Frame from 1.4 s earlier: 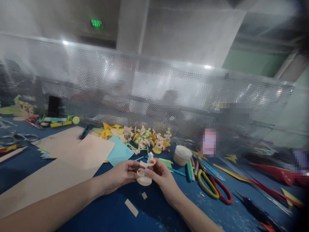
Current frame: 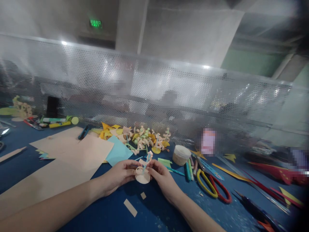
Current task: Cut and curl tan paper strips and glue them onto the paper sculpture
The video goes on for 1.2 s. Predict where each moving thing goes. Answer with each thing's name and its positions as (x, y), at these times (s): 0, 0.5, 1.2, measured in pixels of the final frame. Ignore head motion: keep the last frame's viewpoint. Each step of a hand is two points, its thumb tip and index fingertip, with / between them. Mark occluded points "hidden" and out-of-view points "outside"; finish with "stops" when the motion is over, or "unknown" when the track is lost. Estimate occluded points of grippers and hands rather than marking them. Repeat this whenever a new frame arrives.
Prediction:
left hand: (143, 171)/(144, 165) (143, 171)/(147, 170) (143, 172)/(146, 174)

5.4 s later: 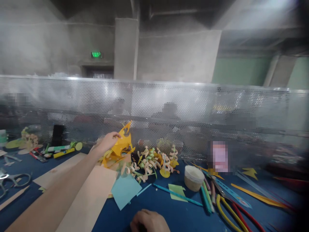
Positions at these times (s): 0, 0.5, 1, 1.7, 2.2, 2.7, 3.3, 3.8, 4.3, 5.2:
yellow paper sheet with round cutouts: (121, 144) (118, 139) (117, 142) (109, 144) (110, 139) (117, 153) (155, 227) outside outside outside
small cup with white rim: (194, 178) (194, 178) (194, 178) (194, 178) (194, 178) (194, 178) (194, 178) (194, 178) (194, 178) (187, 190)
left hand: (121, 137)/(121, 135) (111, 139)/(115, 132) (112, 141)/(115, 133) (102, 142)/(105, 135) (103, 132)/(106, 132) (110, 149)/(114, 142) (152, 216)/(157, 192) outside outside outside

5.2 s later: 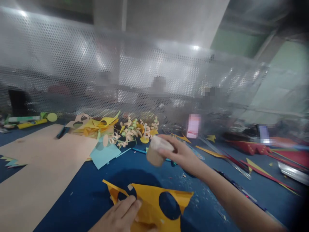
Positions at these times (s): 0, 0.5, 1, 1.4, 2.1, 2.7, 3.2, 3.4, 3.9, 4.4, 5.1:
yellow paper sheet with round cutouts: (149, 206) (150, 212) (151, 218) (144, 224) stops
small cup with white rim: (158, 151) (150, 187) (150, 187) (154, 186) (154, 184) (156, 184) (158, 186) (157, 186) (158, 186) (156, 186) (155, 185)
long turquoise pencil: (144, 152) (144, 152) (144, 152) (144, 152) (144, 152) (209, 176) outside (148, 219) (149, 222) (166, 221) (212, 206)
right hand: (160, 149)/(158, 138) (150, 208)/(141, 171) (151, 207)/(141, 171) (155, 203)/(146, 167) (167, 154)/(167, 154) (193, 173)/(200, 177) (158, 223)/outside (150, 221)/outside (151, 221)/outside (170, 226)/outside (179, 185)/(184, 196)

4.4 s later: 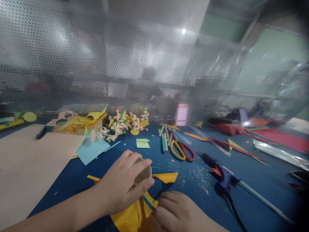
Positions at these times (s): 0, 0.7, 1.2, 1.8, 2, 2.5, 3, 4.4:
small cup with white rim: (143, 175) (143, 173) (143, 174) (143, 174) (143, 174) (143, 174) (143, 174) (142, 182)
long turquoise pencil: (151, 206) (192, 185) (188, 190) (174, 218) (165, 225) (152, 215) (197, 195) (133, 218)
left hand: (153, 179)/(155, 164) (152, 178)/(156, 163) (153, 179)/(155, 163) (152, 179)/(155, 163) (153, 179)/(155, 164) (153, 179)/(155, 163) (153, 178)/(155, 163) (145, 171)/(157, 163)
right hand: (154, 209)/(161, 226) (164, 171)/(169, 179) (159, 179)/(166, 183) (166, 205)/(165, 212) (162, 210)/(159, 224) (157, 211)/(159, 230) (165, 177)/(171, 184) outside

